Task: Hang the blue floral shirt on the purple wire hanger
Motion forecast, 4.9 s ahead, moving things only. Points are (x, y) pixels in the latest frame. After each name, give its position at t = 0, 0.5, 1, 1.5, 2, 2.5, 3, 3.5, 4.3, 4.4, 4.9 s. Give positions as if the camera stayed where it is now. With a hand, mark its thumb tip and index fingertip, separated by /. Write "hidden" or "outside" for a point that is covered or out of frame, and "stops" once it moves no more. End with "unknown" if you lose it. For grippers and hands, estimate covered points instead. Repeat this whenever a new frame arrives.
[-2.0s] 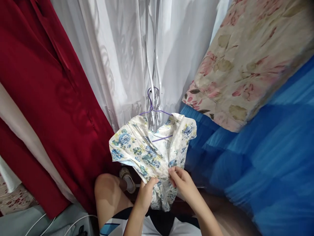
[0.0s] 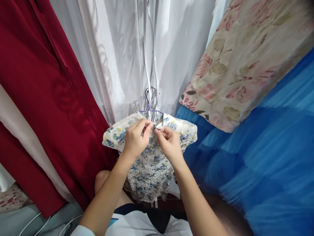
blue floral shirt: (151, 159) (149, 155) (162, 163) (170, 181) (187, 162) (168, 153) (154, 154) (152, 149) (155, 153) (152, 162) (108, 186)
purple wire hanger: (149, 110) (149, 110) (149, 110) (149, 110) (149, 110) (149, 110) (149, 110) (149, 110) (129, 107) (118, 113) (126, 139)
left hand: (152, 126)/(153, 125) (105, 121)/(107, 121) (129, 149)/(130, 147) (172, 158)/(172, 156) (162, 167)/(163, 170) (155, 165)/(156, 160) (118, 144)/(115, 144) (125, 111)/(126, 107) (131, 110)/(125, 117) (126, 109)/(121, 119) (150, 118)/(146, 134)
right hand: (156, 130)/(159, 137) (149, 147)/(154, 154) (170, 159)/(173, 168) (168, 175)/(165, 173) (189, 120)/(189, 122) (166, 117)/(167, 121) (161, 118)/(163, 119) (162, 117)/(163, 121) (185, 112)/(175, 114) (175, 138)/(161, 135) (159, 161)/(160, 132)

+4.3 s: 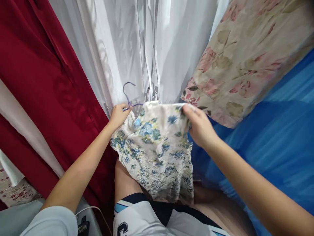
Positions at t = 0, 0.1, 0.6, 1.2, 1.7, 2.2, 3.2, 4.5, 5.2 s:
blue floral shirt: (157, 149) (154, 158) (112, 181) (157, 146) (159, 154) (155, 153) (158, 147) (161, 153) (160, 147)
purple wire hanger: (130, 105) (120, 111) (128, 136) (165, 100) (160, 113) (161, 111) stops
left hand: (133, 107)/(127, 114) (127, 107)/(123, 117) (152, 115)/(148, 131) (118, 132)/(127, 129) (140, 165)/(138, 162) (132, 167)/(127, 165) (154, 168)/(153, 165) (157, 116)/(158, 118) unknown
right hand: (187, 109)/(177, 111) (177, 134)/(162, 132) (161, 157)/(161, 129) (192, 127)/(195, 106) (182, 156)/(182, 149) (166, 165)/(165, 169) (157, 164)/(159, 170) (162, 126)/(165, 131) (159, 150)/(162, 154)

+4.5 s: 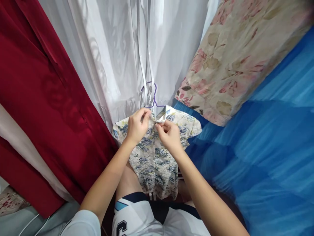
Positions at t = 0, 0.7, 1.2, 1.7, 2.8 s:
blue floral shirt: (156, 152) (154, 146) (169, 151) (178, 183) (143, 150)
right hand: (157, 125)/(159, 130) (154, 149)/(157, 153) (175, 160)/(178, 155) (179, 167)/(177, 167) (167, 138)/(161, 136)

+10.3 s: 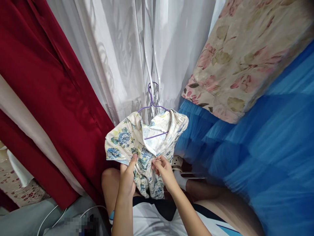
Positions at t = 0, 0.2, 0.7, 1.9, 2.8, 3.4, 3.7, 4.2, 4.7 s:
blue floral shirt: (146, 151) (148, 151) (152, 150) (152, 153) (163, 164) (198, 189) (189, 164) (166, 157) (155, 147)
right hand: (153, 160)/(155, 164) (153, 161)/(155, 167) (161, 166)/(166, 171) (156, 123)/(158, 129) (160, 169)/(158, 163) (197, 172)/(197, 171) (206, 131)/(209, 136) (169, 117)/(168, 116) (170, 119)/(168, 119)

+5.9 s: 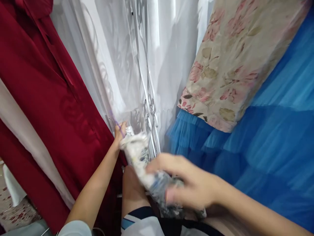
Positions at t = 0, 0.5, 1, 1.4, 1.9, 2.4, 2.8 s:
blue floral shirt: (150, 174) (122, 192) (156, 156) (165, 170) (162, 162) (161, 163) (164, 162)
purple wire hanger: (119, 127) (140, 149) (156, 113) (158, 124) stops
left hand: (127, 122)/(125, 129) (167, 136)/(167, 135) unknown
right hand: (166, 180)/(154, 171) (175, 170)/(172, 141) (191, 139)/(187, 118) (200, 154)/(201, 139) (165, 175)/(166, 184) (167, 174)/(170, 183) (170, 182)/(173, 191)

